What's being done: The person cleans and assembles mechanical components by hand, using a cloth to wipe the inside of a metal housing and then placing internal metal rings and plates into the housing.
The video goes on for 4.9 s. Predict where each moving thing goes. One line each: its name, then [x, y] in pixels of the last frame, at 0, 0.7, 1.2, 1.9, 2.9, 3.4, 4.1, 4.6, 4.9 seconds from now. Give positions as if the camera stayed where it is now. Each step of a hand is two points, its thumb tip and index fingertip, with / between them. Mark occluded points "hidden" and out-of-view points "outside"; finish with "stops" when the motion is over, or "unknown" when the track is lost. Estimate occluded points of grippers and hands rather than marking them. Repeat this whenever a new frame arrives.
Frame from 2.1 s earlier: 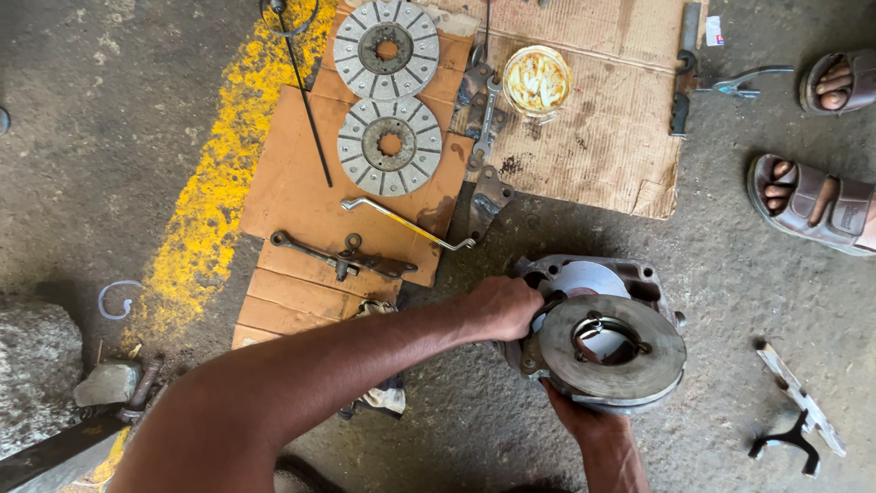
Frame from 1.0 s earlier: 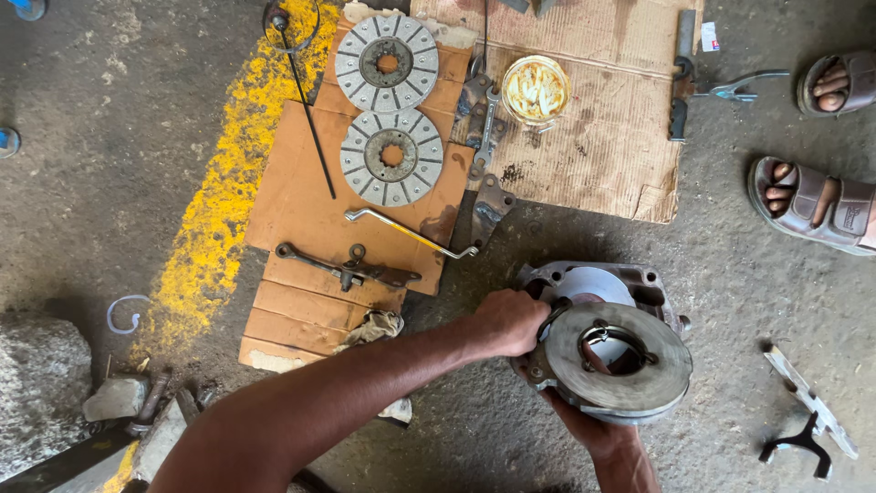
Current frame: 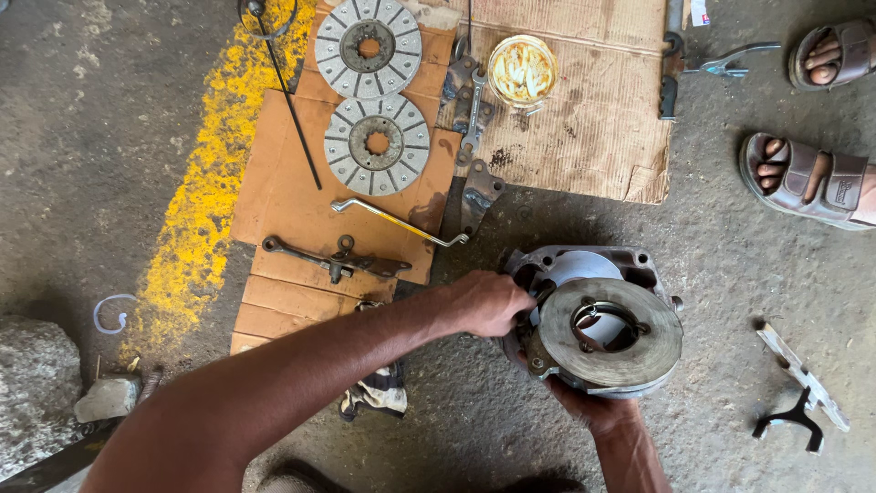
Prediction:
round steel brake actuator ring plate: [609, 333] [612, 326] [608, 332] [603, 338] [607, 331] [599, 322] stops
left hand: [503, 322]/[520, 308] [518, 331]/[531, 309] [512, 334]/[530, 311] [501, 330]/[516, 319] [495, 345]/[517, 319] [493, 326]/[517, 311] [501, 359]/[505, 319] [519, 397]/[513, 313] [538, 400]/[512, 312]
right hand: [602, 323]/[561, 316] [608, 313]/[567, 308] [611, 326]/[564, 315] [605, 340]/[567, 317] [625, 331]/[570, 306] [622, 330]/[571, 310] [619, 329]/[569, 304] [607, 329]/[567, 307] [610, 338]/[573, 314]

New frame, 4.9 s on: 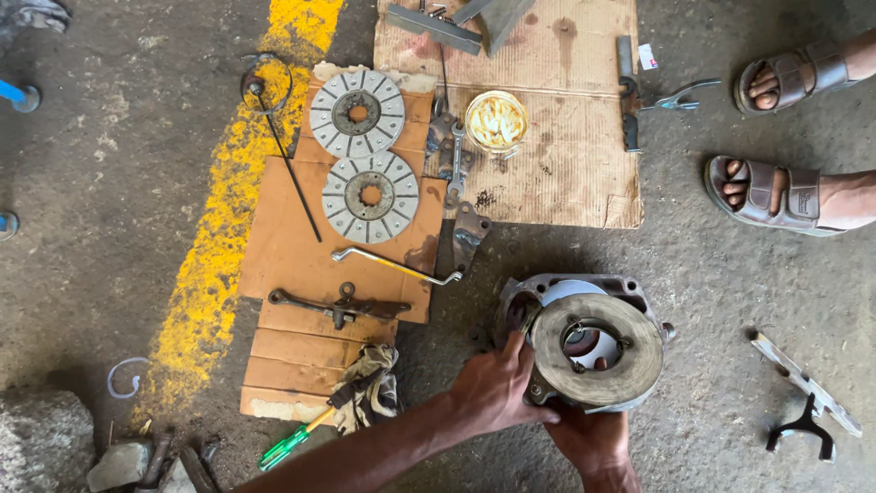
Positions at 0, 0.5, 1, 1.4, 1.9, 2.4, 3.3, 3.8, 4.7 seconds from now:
round steel brake actuator ring plate: [595, 349] [596, 350] [597, 362] [596, 350] [596, 366] [598, 366] [597, 368] [599, 363] [588, 368]
left hand: [549, 432]/[514, 347] [558, 408]/[536, 336] [544, 409]/[530, 362] [548, 396]/[536, 335] [519, 350]/[524, 327] [512, 337]/[513, 332] [532, 335]/[522, 342] [530, 334]/[521, 344] [530, 338]/[521, 350]
right hand: [610, 362]/[572, 342] [604, 369]/[567, 352] [607, 367]/[562, 344] [615, 355]/[564, 336] [600, 376]/[556, 358] [601, 378]/[561, 364] [603, 382]/[563, 365] [605, 376]/[555, 360] [599, 440]/[569, 416]

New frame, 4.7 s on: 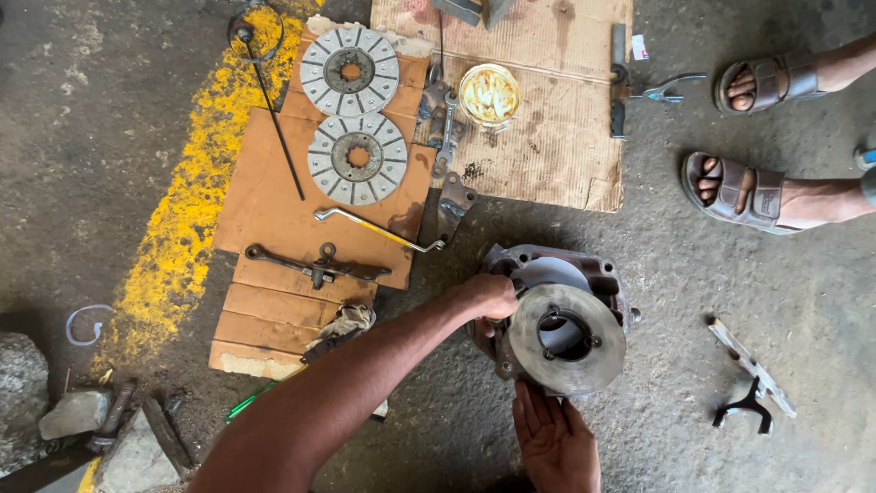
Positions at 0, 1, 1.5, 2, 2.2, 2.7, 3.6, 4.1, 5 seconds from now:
round steel brake actuator ring plate: [565, 338] [563, 340] [563, 326] [557, 326] [556, 329] [552, 324] [557, 330] [563, 340] [561, 349]
left hand: [511, 308]/[502, 320] [513, 299]/[504, 313] [515, 300]/[510, 317] [531, 277]/[522, 317] [528, 278]/[518, 309] [527, 278]/[526, 321] [520, 279]/[509, 311] [525, 281]/[510, 304] [524, 300]/[508, 319]
right hand: [571, 405]/[544, 383] [551, 414]/[526, 345] [551, 398]/[514, 332] [540, 405]/[505, 331] [543, 405]/[507, 337] [543, 399]/[501, 337] [552, 403]/[508, 344] [551, 413]/[516, 342] [553, 422]/[523, 355]

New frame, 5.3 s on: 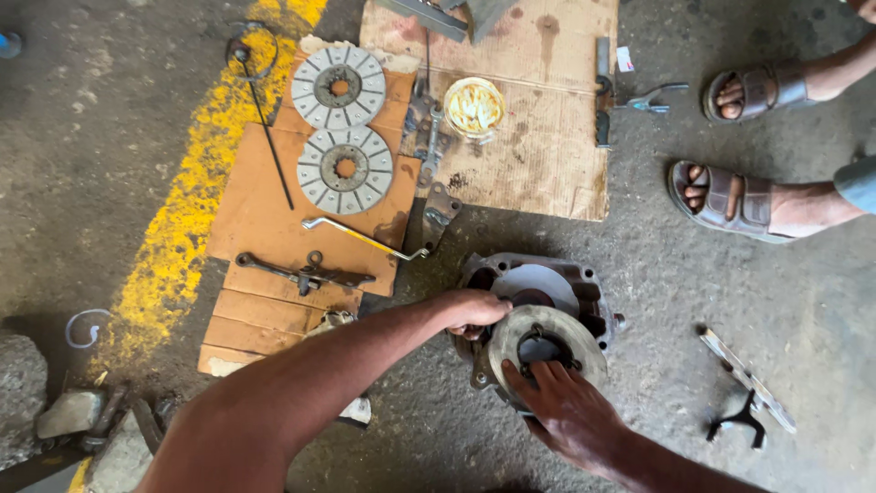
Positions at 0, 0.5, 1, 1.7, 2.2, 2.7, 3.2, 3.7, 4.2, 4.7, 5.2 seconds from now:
round steel brake actuator ring plate: [546, 359] [540, 342] [538, 340] [536, 344] [537, 349] [539, 346] [536, 341] [537, 341] [533, 339] [533, 334] [532, 330]
left hand: [509, 305]/[495, 331] [507, 304]/[487, 325] [507, 295]/[482, 322] [512, 294]/[490, 314] [523, 290]/[498, 306] [533, 294]/[495, 309] [514, 290]/[494, 309] [511, 285]/[495, 310] [513, 288]/[496, 315] [507, 284]/[491, 307] [504, 281]/[489, 297]
right hand: [529, 425]/[509, 365] [536, 337]/[538, 288] [536, 330]/[544, 292] [532, 333]/[533, 291] [543, 337]/[548, 299] [540, 335]/[542, 302] [538, 331]/[537, 290] [500, 351]/[474, 326] [500, 341]/[477, 333] [478, 150]/[472, 137] [503, 158]/[502, 141]

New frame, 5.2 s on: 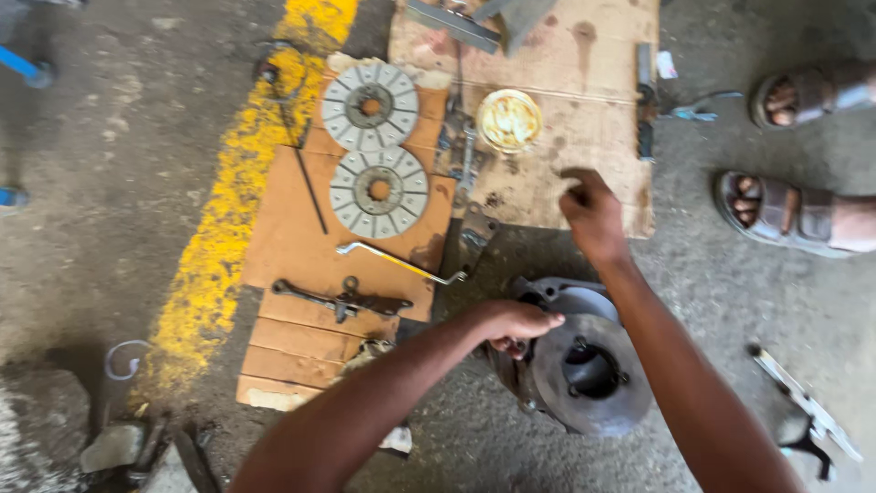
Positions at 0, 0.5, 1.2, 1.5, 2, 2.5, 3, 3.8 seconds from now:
left hand: [560, 319]/[541, 332] [534, 345]/[530, 351] [534, 341]/[529, 355] [532, 342]/[528, 354] [534, 343]/[528, 355] [528, 336]/[524, 344] [555, 345]/[529, 334] [551, 333]/[528, 323]
right hand: [566, 197]/[564, 177] [553, 368]/[559, 358] [549, 362]/[552, 353] [545, 368]/[547, 354] [545, 370]/[545, 356] [541, 362]/[546, 345] [562, 363]/[566, 349] [559, 358]/[560, 349]

